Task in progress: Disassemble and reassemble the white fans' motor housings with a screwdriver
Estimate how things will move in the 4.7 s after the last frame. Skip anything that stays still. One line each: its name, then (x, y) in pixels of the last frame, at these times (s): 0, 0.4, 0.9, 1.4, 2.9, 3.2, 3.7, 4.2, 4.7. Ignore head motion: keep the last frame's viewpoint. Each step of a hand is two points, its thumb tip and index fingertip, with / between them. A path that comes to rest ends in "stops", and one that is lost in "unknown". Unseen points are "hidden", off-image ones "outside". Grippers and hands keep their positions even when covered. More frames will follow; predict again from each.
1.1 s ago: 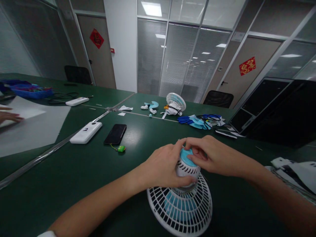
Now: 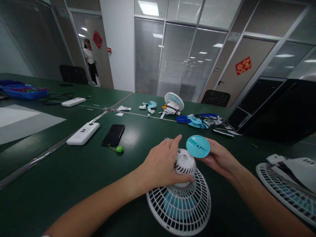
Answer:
round light-blue motor cap: (198, 146) (198, 148) (197, 150) (195, 148) (204, 146) (204, 148) (191, 152) (186, 156) (186, 157)
left hand: (195, 182)/(182, 137) (195, 182)/(182, 137) (195, 182)/(183, 137) (194, 182)/(181, 136) (192, 179)/(179, 129) (192, 178)/(180, 129) (193, 178)/(178, 130) (193, 180)/(179, 130) (194, 181)/(180, 131)
right hand: (196, 144)/(195, 147) (197, 145)/(193, 146) (195, 148)/(191, 148) (193, 146)/(187, 145) (203, 145)/(198, 144) (201, 146)/(196, 144) (193, 151)/(191, 152) (184, 155)/(183, 156) (184, 156)/(183, 158)

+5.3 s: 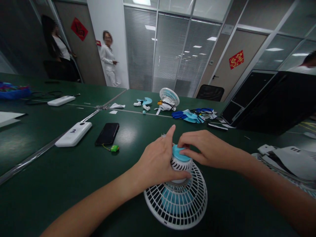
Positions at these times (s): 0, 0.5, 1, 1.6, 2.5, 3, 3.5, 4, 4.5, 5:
white fan with blue blades: (177, 187) (177, 188) (178, 188) (180, 189) (181, 188) (182, 190) (187, 196) (203, 208) (251, 190) (252, 183)
round light-blue motor cap: (181, 153) (182, 154) (185, 153) (188, 155) (185, 154) (182, 154) (184, 158) (196, 172) (264, 160) (267, 158)
left hand: (190, 174)/(175, 126) (189, 175)/(177, 128) (188, 178)/(187, 138) (198, 172)/(191, 144) (196, 175)/(185, 138) (188, 165)/(188, 146) (180, 194)/(185, 138) (192, 192)/(206, 163) (289, 177)/(260, 151) (271, 165)/(273, 153)
right hand: (179, 153)/(181, 153) (181, 153)/(177, 150) (186, 152)/(180, 153) (185, 154)/(185, 154) (199, 144)/(198, 141) (180, 153)/(182, 151) (174, 191)/(181, 148) (188, 209)/(190, 157) (250, 169)/(265, 157) (268, 148)/(274, 157)

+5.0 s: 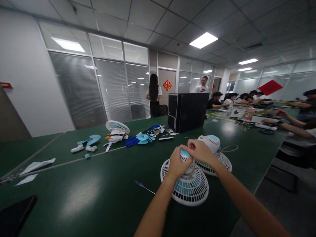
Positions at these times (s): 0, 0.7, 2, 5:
white fan with blue blades: (185, 179) (186, 180) (185, 177) (174, 155)
round light-blue motor cap: (185, 153) (179, 154) (193, 156) hidden
left hand: (189, 157)/(187, 149) (191, 159)/(183, 146) (192, 158)/(185, 144) (168, 140)/(156, 136)

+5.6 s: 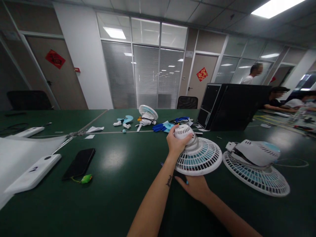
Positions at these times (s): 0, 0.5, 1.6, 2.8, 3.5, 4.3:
white fan with blue blades: (196, 151) (175, 158) (149, 196) (148, 197) (149, 195) (150, 197)
round light-blue motor cap: (188, 182) hidden (173, 161) stops
left hand: (191, 134)/(179, 126) (171, 140)/(163, 131) (153, 186)/(145, 159) (153, 187)/(145, 159) (153, 186)/(144, 158) (154, 189)/(141, 157)
right hand: (178, 177)/(178, 172) (169, 170)/(169, 164) (166, 159)/(167, 156) (168, 157)/(169, 154) (152, 141)/(152, 139) (146, 158)/(142, 161)

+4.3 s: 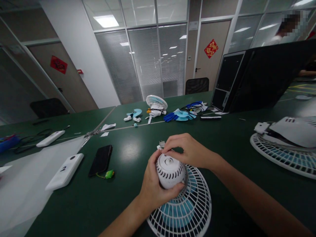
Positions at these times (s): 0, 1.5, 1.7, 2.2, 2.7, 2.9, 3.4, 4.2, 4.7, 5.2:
screwdriver with translucent purple handle: (200, 162) (200, 162) (196, 160) (201, 124) (168, 132) (165, 134) (165, 133) (166, 134) (165, 135) (161, 136)
left hand: (179, 184)/(159, 151) (182, 186)/(168, 156) (183, 188)/(168, 156) (183, 186)/(168, 155) (183, 186)/(163, 151) (182, 186)/(163, 151) (183, 186)/(163, 151) (183, 187)/(168, 155) (183, 187)/(167, 152) (184, 187)/(167, 152)
right hand: (165, 152)/(161, 155) (192, 150)/(195, 151) (199, 161)/(201, 161) (195, 130)/(197, 129) (166, 138)/(166, 110) (165, 141)/(162, 114) (165, 141)/(163, 112) (165, 140)/(164, 114) (165, 142)/(162, 116) (164, 143)/(157, 118)

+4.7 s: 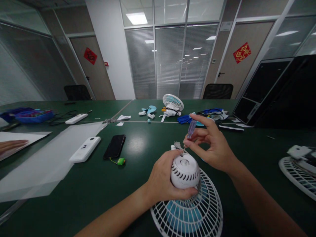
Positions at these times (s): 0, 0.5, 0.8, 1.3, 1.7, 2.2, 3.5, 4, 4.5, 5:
right hand: (185, 143)/(187, 116) (185, 143)/(184, 117) (185, 142)/(185, 116) (184, 143)/(185, 118) (184, 143)/(181, 119) (185, 137)/(188, 121) (188, 137)/(187, 118) (188, 137)/(185, 119) (186, 138)/(182, 119) (188, 137)/(185, 117)

